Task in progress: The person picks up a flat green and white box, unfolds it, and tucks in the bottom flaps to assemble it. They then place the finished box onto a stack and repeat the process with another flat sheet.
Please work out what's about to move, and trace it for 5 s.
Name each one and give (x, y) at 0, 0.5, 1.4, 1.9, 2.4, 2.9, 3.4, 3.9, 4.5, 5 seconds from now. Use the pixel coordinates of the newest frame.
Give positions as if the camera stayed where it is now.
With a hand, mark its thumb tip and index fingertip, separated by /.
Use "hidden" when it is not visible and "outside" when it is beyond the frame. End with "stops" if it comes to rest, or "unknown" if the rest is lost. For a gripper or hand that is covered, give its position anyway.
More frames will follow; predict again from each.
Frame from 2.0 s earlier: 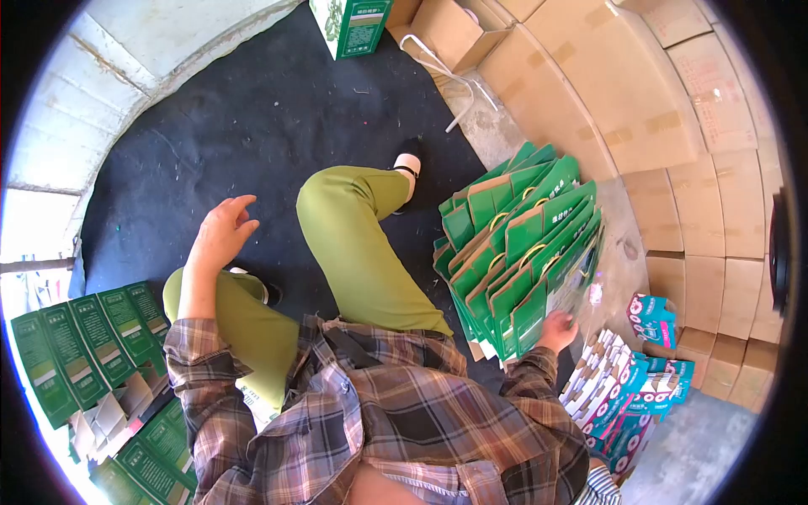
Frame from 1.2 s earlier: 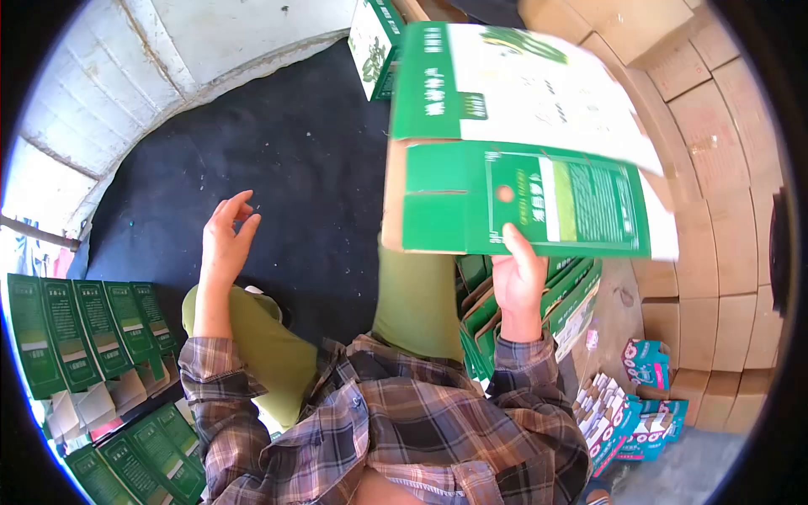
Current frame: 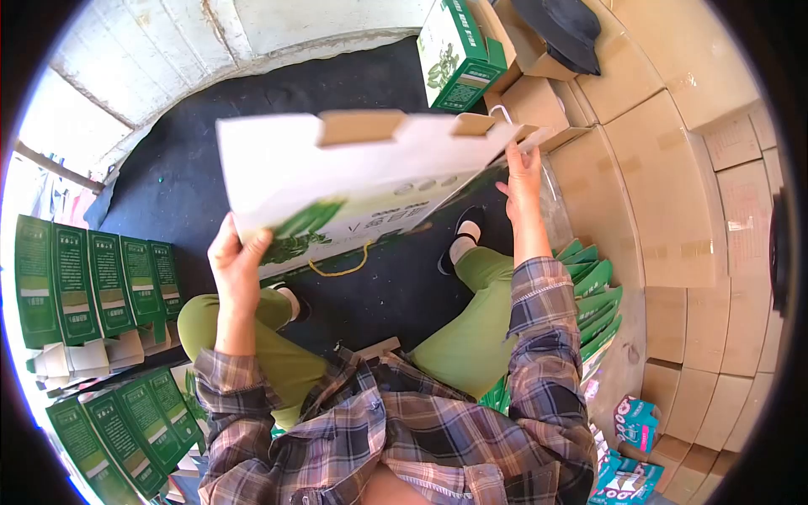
green and white radish gift box: (372, 183) (393, 223) (380, 205) (375, 202) (364, 206) (359, 205) (353, 204) (357, 213) (365, 227) (367, 231)
left hand: (267, 227)/(261, 213) (300, 264)/(298, 252) (279, 233)/(274, 219) (283, 219)/(275, 199) (284, 224)/(271, 198) (307, 217)/(303, 174) (310, 221)/(309, 178) (300, 224)/(301, 211) (311, 224)/(289, 184) (310, 222)/(291, 193)
right hand: (507, 142)/(532, 145) (492, 163)/(501, 151) (497, 169)/(497, 159) (477, 182)/(478, 147) (467, 177)/(463, 148) (446, 180)/(451, 148) (436, 202)/(425, 164) (438, 200)/(431, 152) (420, 212)/(423, 178) (419, 210)/(428, 184)

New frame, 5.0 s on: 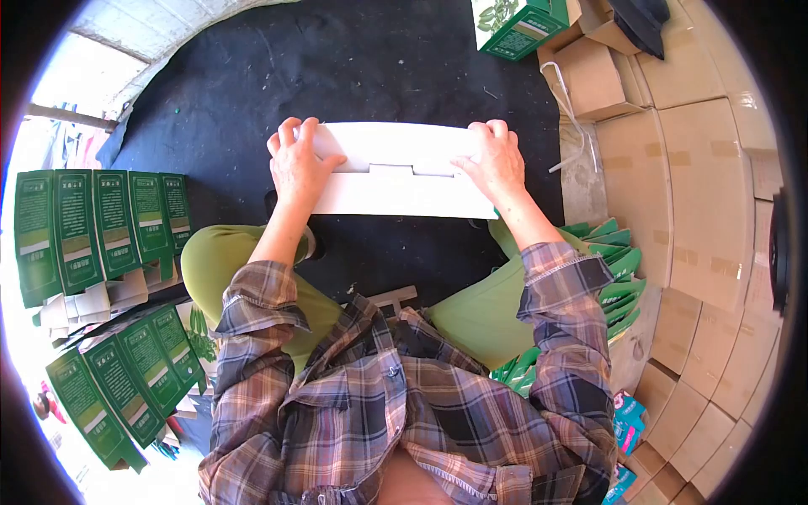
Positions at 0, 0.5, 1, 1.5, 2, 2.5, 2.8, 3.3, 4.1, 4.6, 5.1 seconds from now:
green and white radish gift box: (399, 170) (389, 207) (387, 145) (385, 149) (385, 161) stops
left hand: (334, 155)/(314, 121) (284, 154)/(302, 166) (271, 150)/(289, 153) (284, 157)/(287, 155) (301, 178)/(295, 154) (309, 181)/(300, 162) (320, 190)/(308, 159) (316, 179)/(308, 156) (332, 212)/(326, 166) stops
right hand: (460, 155)/(474, 128) (484, 150)/(474, 171) (501, 129)/(492, 135) (483, 160)/(478, 157) (480, 161)/(477, 146) (477, 152)/(474, 146) (475, 143)/(477, 147) (457, 192)/(466, 142) (456, 195)/(456, 151) (456, 197)/(453, 151) (456, 200)/(445, 147)

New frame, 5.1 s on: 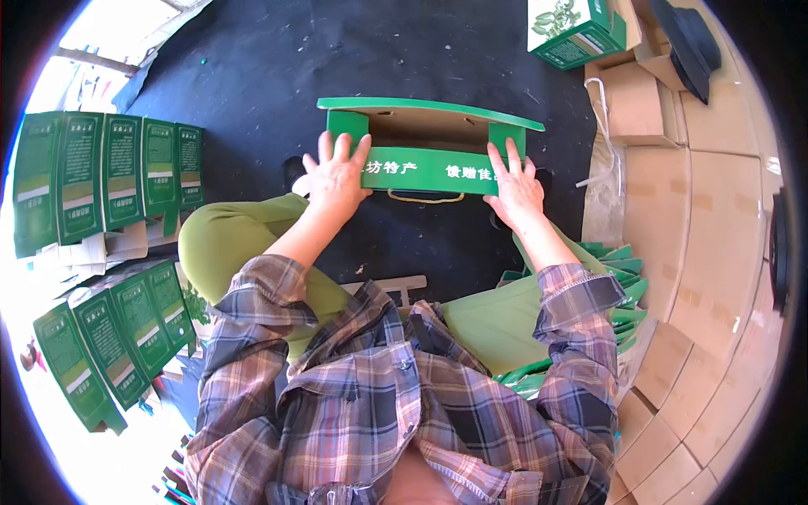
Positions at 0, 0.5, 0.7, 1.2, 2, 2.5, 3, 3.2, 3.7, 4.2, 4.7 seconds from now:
green and white radish gift box: (427, 149) (409, 133) (379, 110) (238, 48) (225, 170) (225, 167) (218, 167) (220, 166) (265, 147) stops
left hand: (361, 188)/(368, 134) (377, 170)/(387, 129) (364, 151)/(353, 105) (199, 71)/(200, 66) (234, 193)/(250, 190) (236, 193)/(249, 188) (225, 193)/(241, 190) (226, 193)/(242, 188) (284, 176)/(311, 175) (312, 106)/(328, 59) (373, 172)/(387, 131)
right hand: (491, 198)/(491, 143) (503, 183)/(511, 133) (527, 170)/(532, 127) (508, 170)/(511, 131) (480, 174)/(480, 139) (475, 175)/(473, 141) (471, 178)/(469, 143) (472, 179)/(471, 145) (483, 175)/(488, 142) (553, 148)/(558, 118) (632, 332)/(639, 329)

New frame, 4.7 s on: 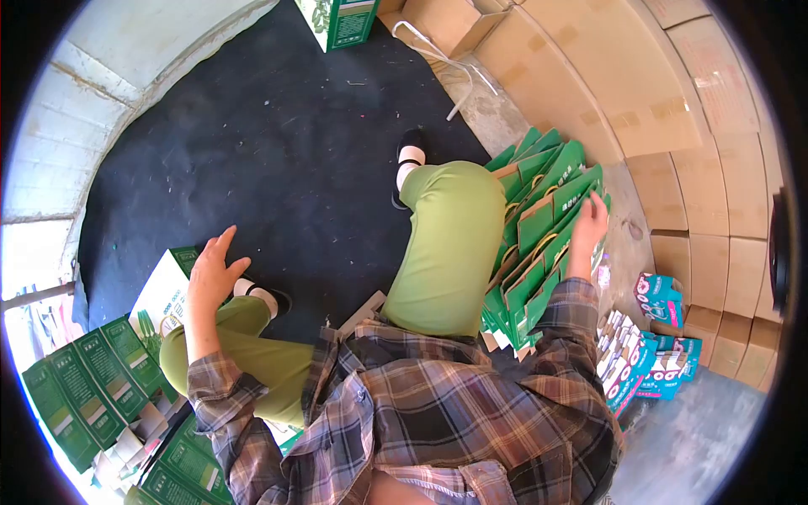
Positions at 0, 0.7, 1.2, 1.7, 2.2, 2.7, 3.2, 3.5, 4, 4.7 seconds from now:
green and white radish gift box: (562, 275) (562, 275) (610, 272) (623, 264) (644, 273) (646, 289) (626, 119) (418, 16) (244, 98) (296, 156)
left hand: (242, 256)/(231, 220) (255, 256)/(247, 220) (261, 254)/(254, 220) (263, 252)/(257, 217) (265, 251)/(259, 215) (262, 250)/(258, 213) (270, 245)/(263, 206) (254, 228)/(231, 191) (131, 229)/(121, 215) (202, 206)/(192, 198)
right hand: (586, 197)/(591, 190) (532, 306)/(527, 307) (536, 304)/(537, 309) (554, 255)/(573, 261) (586, 284)/(587, 288) (667, 286)/(667, 290) (748, 226)/(750, 216) (696, 99)/(688, 75) (434, 74)/(429, 60) (329, 106)/(361, 50)

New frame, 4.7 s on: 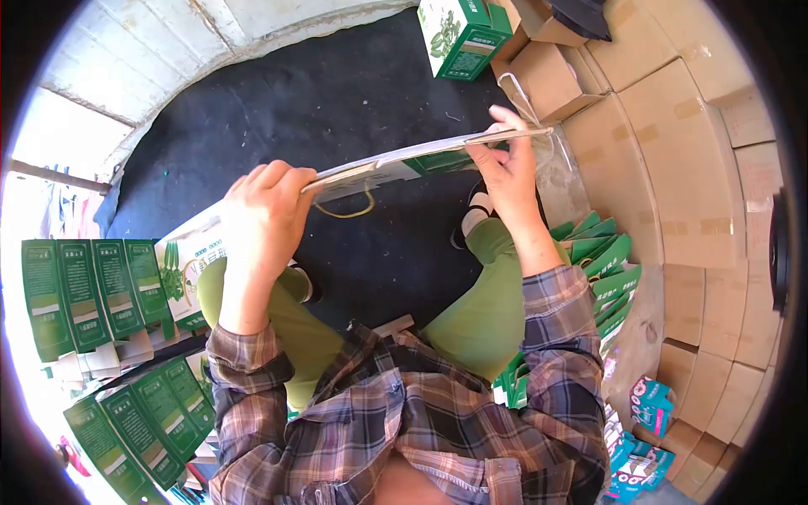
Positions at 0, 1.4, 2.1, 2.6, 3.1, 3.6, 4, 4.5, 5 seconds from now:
green and white radish gift box: (391, 168) (378, 192) (371, 197) (372, 200) (368, 191) (367, 190) (368, 190) (371, 201) (374, 208)
left hand: (319, 184)/(312, 173) (286, 159)/(288, 149) (300, 209)/(290, 179) (292, 216)/(278, 175) (303, 218)/(295, 157) (303, 214)/(303, 160) (299, 203)/(281, 166) (302, 210)/(298, 191) (318, 212)/(293, 170)
right hand: (459, 145)/(499, 105) (464, 174)/(483, 118) (487, 169)/(484, 117) (486, 169)/(481, 123) (456, 182)/(446, 149) (460, 185)/(433, 141) (461, 182)/(431, 136) (457, 176)/(452, 147) (452, 175)/(455, 160)

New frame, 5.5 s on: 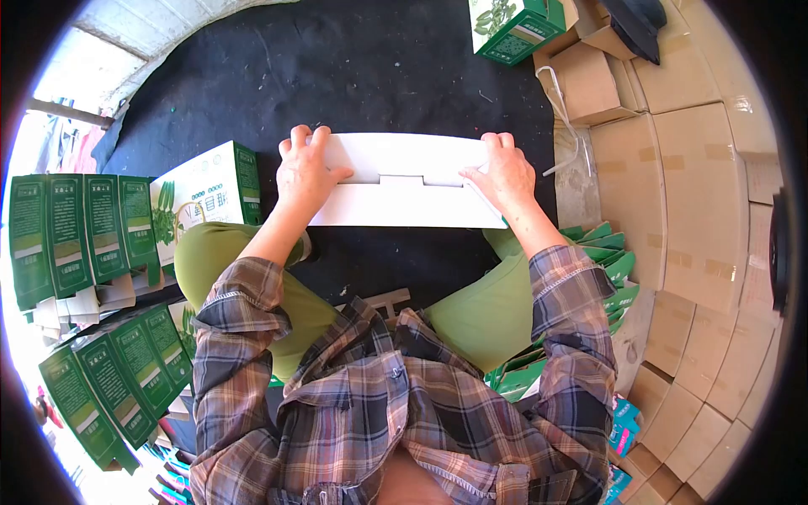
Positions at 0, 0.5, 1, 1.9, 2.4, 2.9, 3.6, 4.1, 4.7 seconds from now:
green and white radish gift box: (401, 181) (400, 214) (393, 143) (395, 159) (398, 186) (397, 190) stops
left hand: (343, 169)/(327, 130) (296, 150)/(304, 164) (266, 150)/(278, 146) (286, 153)/(292, 155) (311, 196)/(308, 172) (311, 203)/(312, 175) (330, 229)/(328, 186) (337, 208)/(337, 180) (350, 237)/(360, 188)
right hand: (471, 169)/(487, 138) (497, 163)/(488, 178) (519, 136)/(508, 142) (501, 170)/(495, 170) (490, 196)/(494, 180) (487, 186)/(490, 167) (465, 177)/(472, 165) (464, 224)/(454, 176) (461, 205)/(450, 180)

